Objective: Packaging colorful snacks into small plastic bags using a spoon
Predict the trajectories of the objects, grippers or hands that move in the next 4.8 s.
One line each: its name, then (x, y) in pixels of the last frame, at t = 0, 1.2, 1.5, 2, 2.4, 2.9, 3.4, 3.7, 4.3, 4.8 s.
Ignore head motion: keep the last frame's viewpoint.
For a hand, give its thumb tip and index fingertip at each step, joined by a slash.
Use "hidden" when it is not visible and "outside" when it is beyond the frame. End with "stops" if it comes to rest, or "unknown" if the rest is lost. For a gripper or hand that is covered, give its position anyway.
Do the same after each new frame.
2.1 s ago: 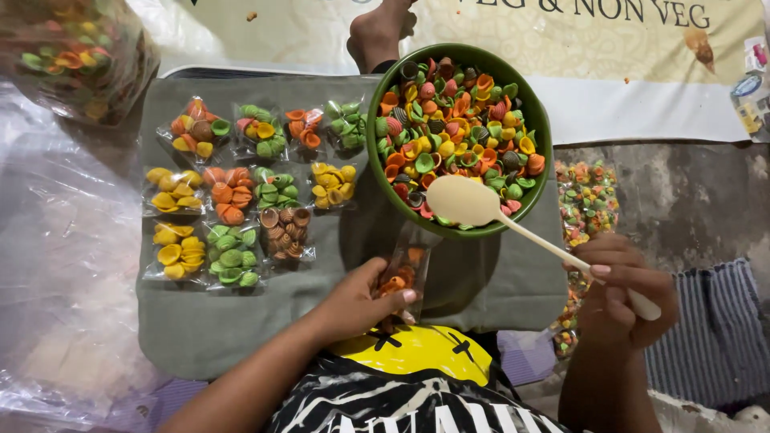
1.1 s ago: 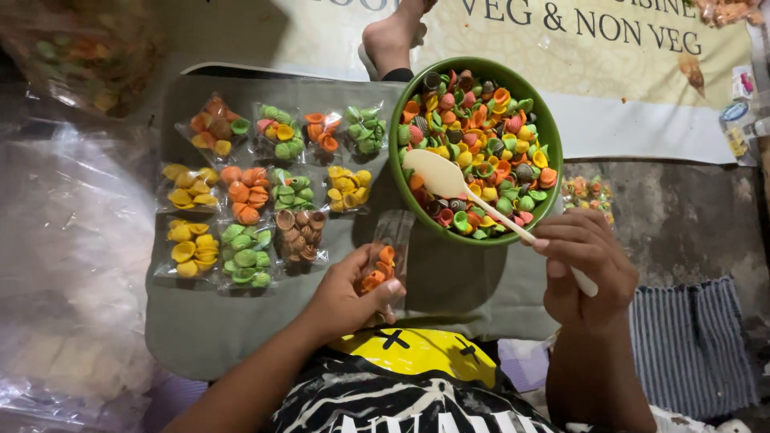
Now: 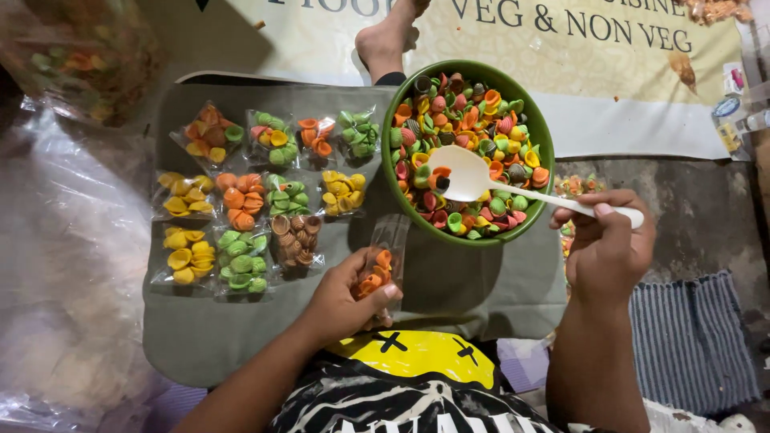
white plastic spoon: (520, 192) (520, 185) (514, 177) (514, 175) (513, 184) (493, 226) (480, 261) (538, 227) (557, 207) (560, 207)
small clear bag of orange snacks: (379, 268) (380, 270) (380, 270) (381, 270) (380, 270) (379, 276) (377, 275) (383, 277) (363, 269) (371, 277)
left hand: (395, 288)/(394, 264) (395, 291)/(395, 262) (396, 292)/(393, 263) (396, 293)/(394, 262) (396, 293)/(396, 261) (399, 296)/(394, 251) (394, 299)/(390, 255) (401, 300)/(392, 258) (366, 286)/(370, 247) (356, 277)/(376, 269)
right hand: (598, 212)/(587, 207) (597, 208)/(584, 202) (585, 208)/(575, 200) (582, 206)/(573, 197) (586, 210)/(574, 201) (580, 237)/(564, 235) (560, 305)/(544, 289) (620, 274)/(613, 263) (628, 241)/(621, 232) (629, 241)/(624, 230)

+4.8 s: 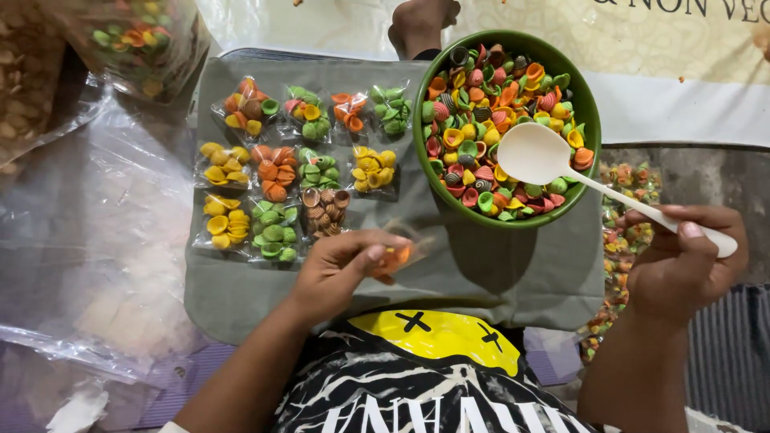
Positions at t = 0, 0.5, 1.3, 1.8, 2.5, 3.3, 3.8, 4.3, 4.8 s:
white plastic spoon: (604, 190) (610, 180) (572, 164) stops
small clear bag of orange snacks: (396, 254) (397, 257) (393, 263) (400, 274) (401, 280) (408, 305) (392, 348) (381, 358) (379, 233)
left hand: (381, 253)/(401, 246) (388, 266)/(402, 255) (390, 268)/(405, 249) (394, 273)/(403, 237) (394, 266)/(395, 267) (386, 276)/(394, 272) (370, 335)/(383, 325) (360, 371)/(373, 348) (365, 245)/(358, 237)
right hand: (683, 231)/(677, 218) (687, 224)/(683, 215) (585, 263)/(544, 269) (420, 269)/(415, 263) (420, 265)/(417, 267) (427, 281)/(419, 275) (415, 328)/(408, 329) (409, 367)/(395, 343) (396, 242)/(396, 243)

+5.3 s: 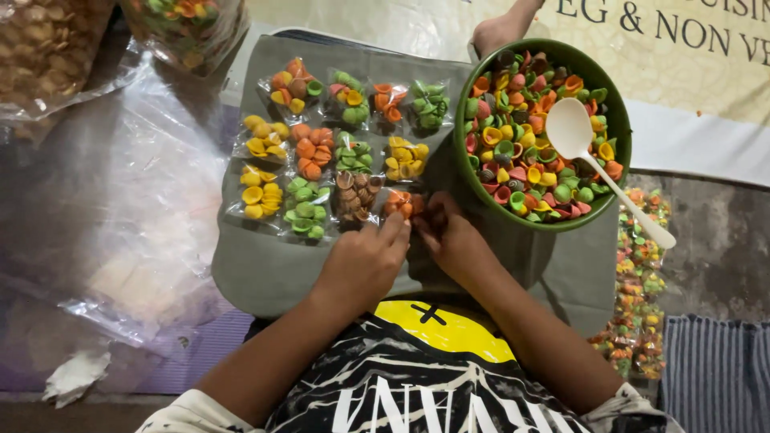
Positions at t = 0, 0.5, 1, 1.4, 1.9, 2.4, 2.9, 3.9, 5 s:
small clear plastic bag: hidden hidden hidden hidden (345, 289) (400, 278) (393, 283) (390, 293) (397, 275)
left hand: (398, 246)/(402, 231) (195, 195)/(193, 207) (216, 229)/(204, 231) (173, 227)/(180, 226) (327, 292)/(331, 281) (376, 286)/(362, 289) (373, 295)/(379, 287) (369, 299)/(381, 279) (380, 280)/(372, 283)
right hand: (414, 230)/(427, 207) (409, 237)/(414, 217) (422, 233)/(424, 228) (421, 234)/(423, 232) (410, 319)/(399, 235) (436, 267)/(432, 262) (415, 298)/(402, 267) (420, 287)/(404, 270) (402, 282)/(402, 249)

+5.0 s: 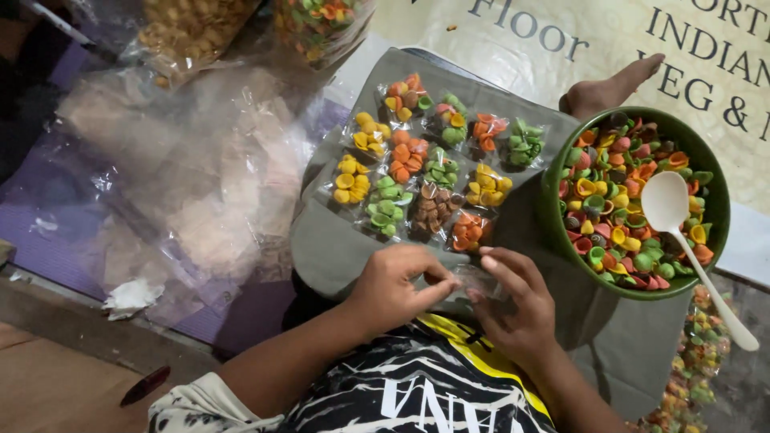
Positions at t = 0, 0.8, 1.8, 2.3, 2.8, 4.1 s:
white plastic spoon: (693, 259) (693, 259) (693, 259) (693, 259) (696, 251) (730, 232)
small clear plastic bag: (474, 284) (462, 290) (491, 304) (479, 314) (478, 296) (476, 280)
left hand: (458, 283)/(448, 284) (443, 296)/(436, 288) (461, 368)/(478, 272) (449, 328)/(472, 301) (482, 284)/(501, 302) (476, 284)/(484, 297)
right hand: (474, 293)/(487, 261) (482, 332)/(468, 295) (475, 331)/(464, 310) (474, 353)/(458, 314) (718, 294)/(751, 274) (769, 257)/(769, 262)

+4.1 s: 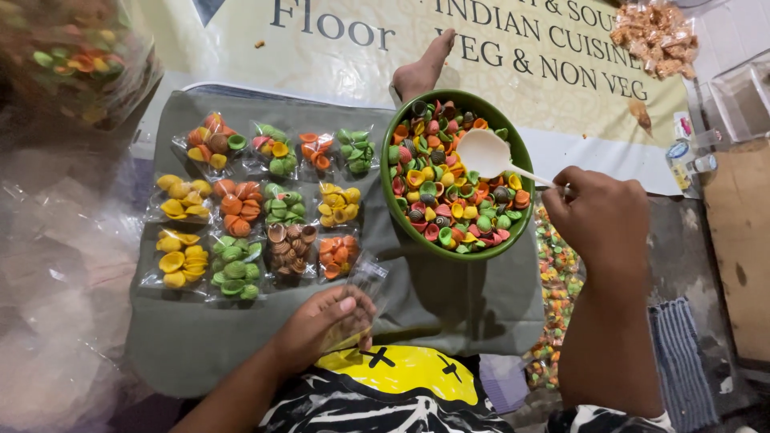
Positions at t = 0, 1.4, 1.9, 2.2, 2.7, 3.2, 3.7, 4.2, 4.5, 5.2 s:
white plastic spoon: (527, 176) (519, 165) (525, 161) (525, 148) (515, 152) (516, 149) (510, 160) (509, 172) stops
right hand: (556, 187)/(559, 189) (554, 169)/(554, 176) (563, 171)/(554, 174) (559, 161)/(556, 163) (546, 164)/(542, 165) (549, 158)/(548, 160) (540, 168)/(539, 172) (547, 185)/(545, 188) stops

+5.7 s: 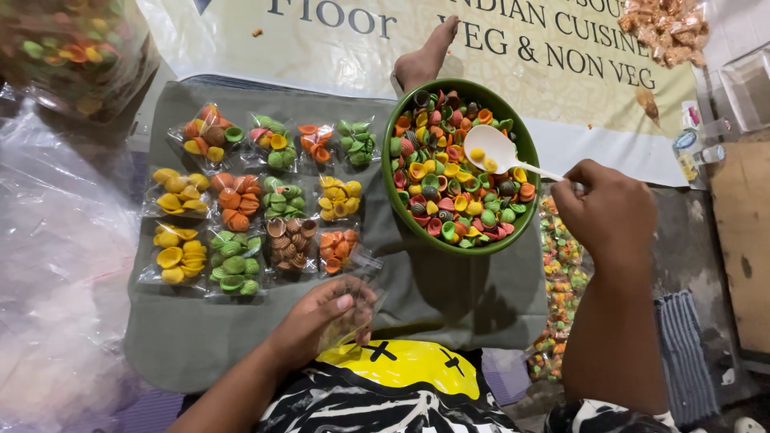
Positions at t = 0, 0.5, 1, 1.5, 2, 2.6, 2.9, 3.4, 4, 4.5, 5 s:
white plastic spoon: (533, 170) (486, 209) (446, 230) (450, 232) (532, 165) (511, 177) (522, 169) (479, 216) (531, 165) (507, 152) (521, 168)
left hand: (350, 302)/(370, 301) (344, 292)/(369, 289) (346, 292)/(375, 278) (348, 288)/(379, 272) (363, 309)/(379, 288) (364, 310)/(384, 297) (363, 309)/(380, 298) (366, 315)/(380, 287) stops
right hand: (566, 185)/(565, 186) (525, 215)/(526, 214) (484, 227)/(492, 235) (497, 225)/(501, 235) (570, 182)/(572, 176) (545, 188)/(548, 189) (561, 183)/(558, 184) (520, 217)/(520, 221) (576, 182)/(570, 175) (543, 160)/(544, 167) (565, 180)/(561, 179)

